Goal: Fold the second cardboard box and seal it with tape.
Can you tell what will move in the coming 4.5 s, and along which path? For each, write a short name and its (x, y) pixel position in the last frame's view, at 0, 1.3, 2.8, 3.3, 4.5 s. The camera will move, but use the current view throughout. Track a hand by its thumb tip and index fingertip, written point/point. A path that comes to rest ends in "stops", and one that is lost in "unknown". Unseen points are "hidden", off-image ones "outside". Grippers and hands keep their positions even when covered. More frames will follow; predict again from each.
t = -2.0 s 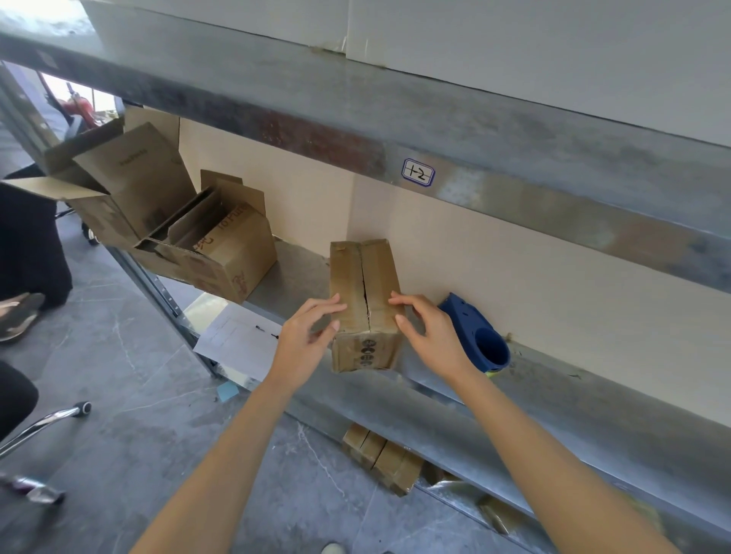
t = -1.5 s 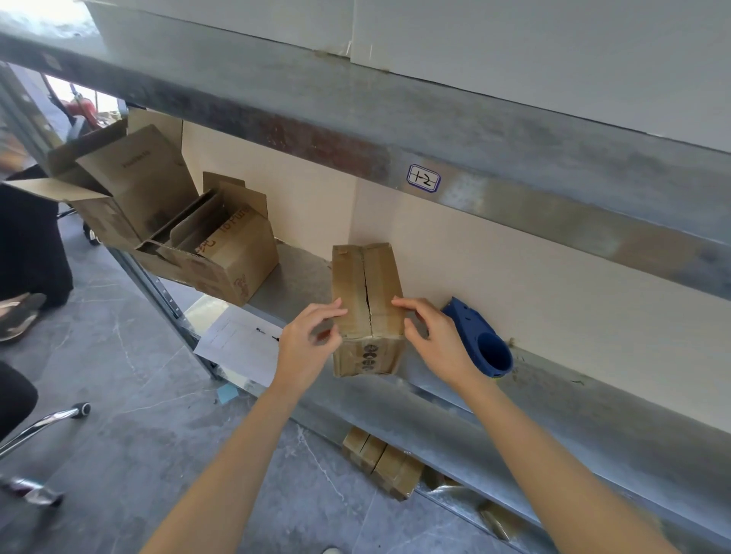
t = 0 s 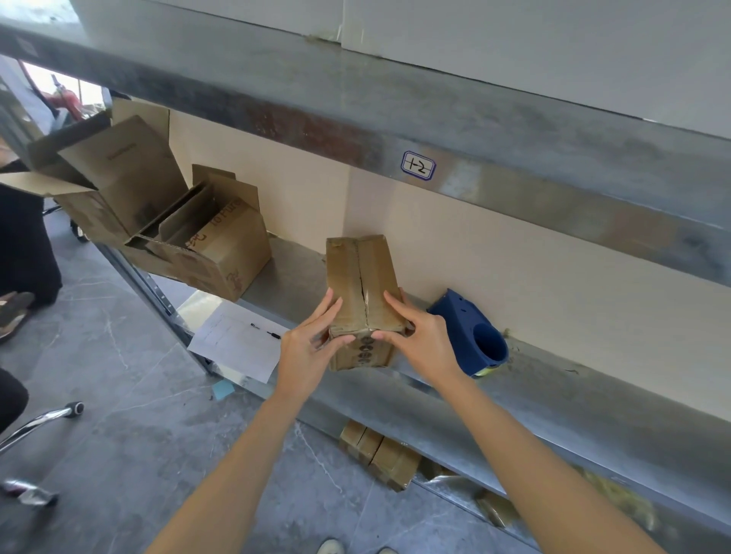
left hand: (350, 338)/(337, 299) (361, 344)/(354, 306) (348, 281)/(334, 242) (347, 285)/(340, 251) (324, 298)/(314, 249)
right hand: (373, 336)/(387, 292) (416, 310)/(416, 291) (381, 283)/(411, 265) (375, 290)/(403, 268) (361, 307)/(407, 274)

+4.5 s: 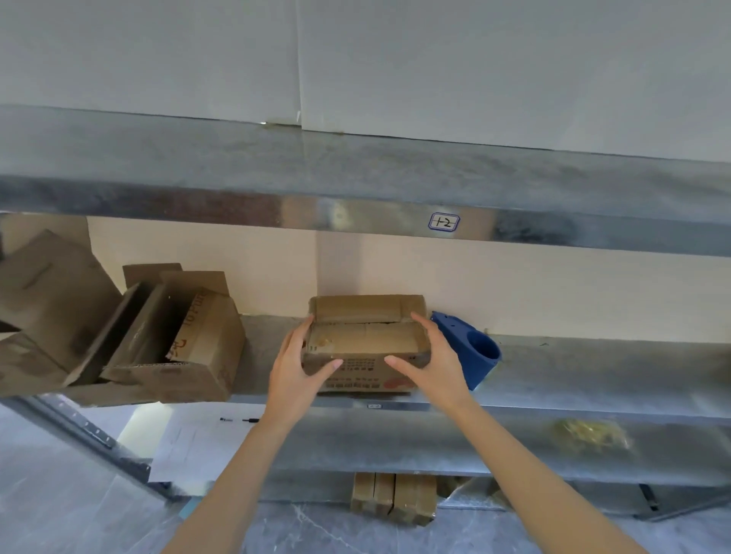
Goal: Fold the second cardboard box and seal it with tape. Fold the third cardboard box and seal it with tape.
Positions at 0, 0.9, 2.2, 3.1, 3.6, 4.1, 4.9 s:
taped cardboard box with red logo: (365, 344) (588, 314) (717, 355) (708, 356) stops
left hand: (340, 359)/(312, 316) (566, 327)/(546, 274) outside/(669, 304) (729, 349)/(664, 320) (590, 346)/(526, 313) (385, 350)/(331, 321) (169, 348)/(118, 333)
right hand: (385, 355)/(411, 311) (659, 342)/(702, 300) outside outside (620, 305)/(607, 274) (450, 302)/(445, 267) (228, 299)/(222, 270)

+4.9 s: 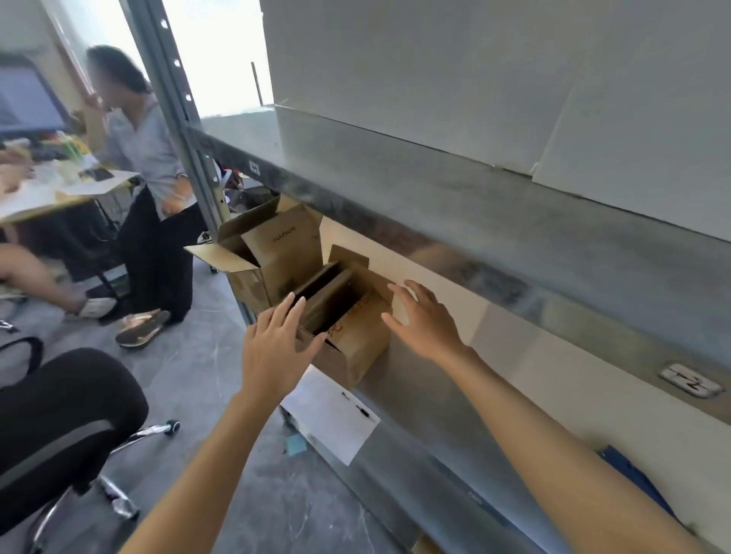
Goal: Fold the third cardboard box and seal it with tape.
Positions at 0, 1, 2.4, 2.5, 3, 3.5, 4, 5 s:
small cardboard box printed "to Pure": (354, 331) (404, 348) (470, 397) (486, 405) (503, 414) (503, 414) (509, 419) (502, 415)
left hand: (325, 329)/(301, 299) (364, 322)/(356, 287) (434, 348)/(444, 312) (450, 354)/(458, 319) (480, 375)/(474, 334) (486, 373)/(478, 345) (475, 405)/(481, 354) (475, 398)/(476, 341)
right hand: (384, 310)/(392, 282) (444, 334)/(450, 326) (523, 410)/(527, 395) (540, 420)/(543, 404) (556, 424)/(564, 403) (554, 420)/(556, 436) (541, 423)/(554, 390) (533, 436)/(568, 395)

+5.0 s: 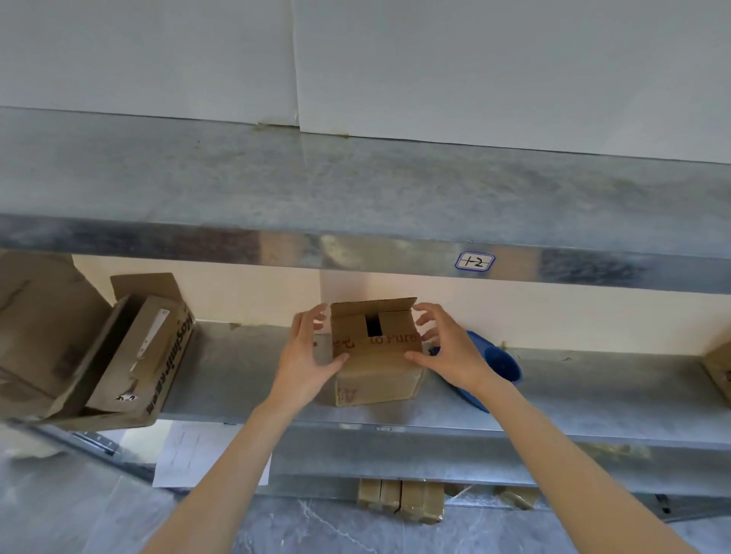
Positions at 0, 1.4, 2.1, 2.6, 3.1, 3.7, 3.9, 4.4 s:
small cardboard box printed "to Pure": (376, 352) (395, 364) (399, 365) (399, 368) (402, 375) (394, 377) stops
blue tape dispenser: (485, 368) (485, 368) (473, 366) (475, 369) (456, 346) (415, 351) (417, 347) (416, 356)
left hand: (349, 354)/(327, 305) (378, 362)/(374, 334) (376, 371)/(370, 335) (370, 370)/(372, 337) (374, 376)/(369, 342) (373, 375)/(368, 347) (370, 369)/(369, 342) (360, 331)/(378, 314)
right hand: (404, 355)/(412, 308) (441, 346)/(441, 326) (468, 376)/(462, 333) (468, 375)/(464, 329) (452, 352)/(446, 312) (410, 352)/(401, 315) (406, 350)/(401, 309) (408, 371)/(388, 325)

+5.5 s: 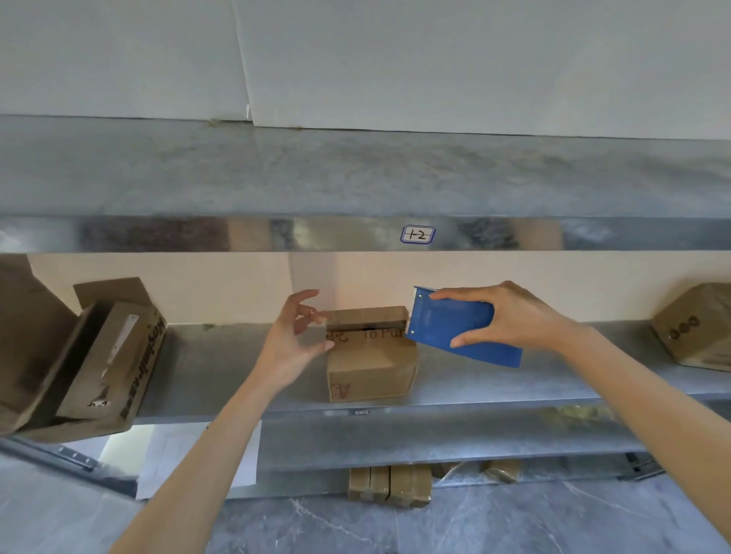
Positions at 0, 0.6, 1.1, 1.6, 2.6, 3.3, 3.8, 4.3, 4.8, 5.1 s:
blue tape dispenser: (464, 327) (455, 323) (451, 321) (450, 320) (450, 323) (439, 339) (445, 335) (463, 335) (488, 336) (471, 347)
left hand: (333, 348)/(320, 298) (332, 345)/(323, 304) (336, 348)/(323, 309) (309, 344)/(298, 324) (376, 335)/(356, 310) (362, 345)/(347, 312) stops
right hand: (447, 340)/(432, 294) (437, 332)/(423, 295) (433, 324)/(418, 300) (428, 322)/(413, 296) (430, 324)/(416, 298) (427, 338)/(408, 307) (433, 341)/(409, 309) (450, 341)/(423, 309) (474, 341)/(450, 310) (451, 351)/(429, 323)

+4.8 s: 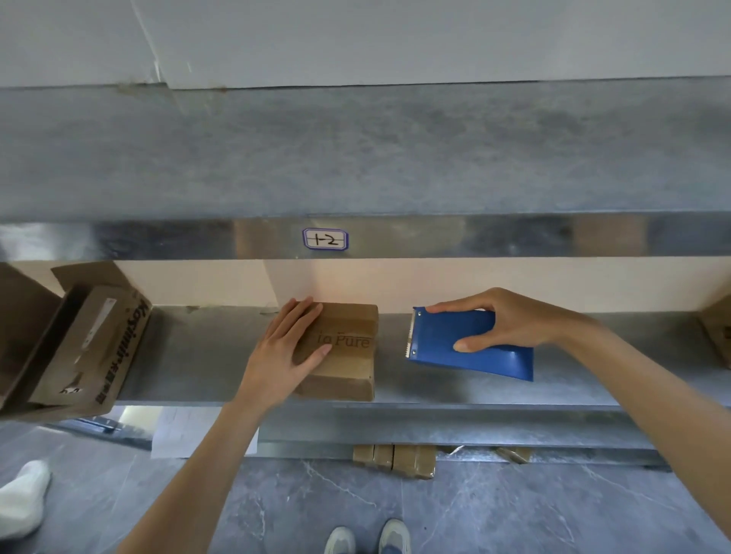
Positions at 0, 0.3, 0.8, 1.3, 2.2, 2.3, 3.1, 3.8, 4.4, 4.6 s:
small cardboard box printed "to Pure": (336, 352) (337, 351) (332, 354) (327, 354) (323, 355) (319, 354) stops
blue tape dispenser: (469, 343) (452, 352) (423, 347) (418, 339) stops
left hand: (328, 341)/(318, 303) (329, 341)/(320, 302) (331, 343)/(322, 305) (330, 343)/(312, 305) (331, 351)/(312, 306) (329, 352)/(311, 307) (314, 338)/(298, 300) (318, 326)/(305, 299) (306, 333)/(285, 303) (314, 357)/(282, 324)
right hand: (455, 346)/(429, 308) (429, 354)/(408, 319) (395, 349)/(377, 314) (408, 351)/(394, 303) (362, 314)/(366, 287) (338, 321)/(341, 295) (317, 346)/(310, 314) (325, 325)/(343, 292) (355, 312)/(360, 290) (357, 307)/(355, 291)

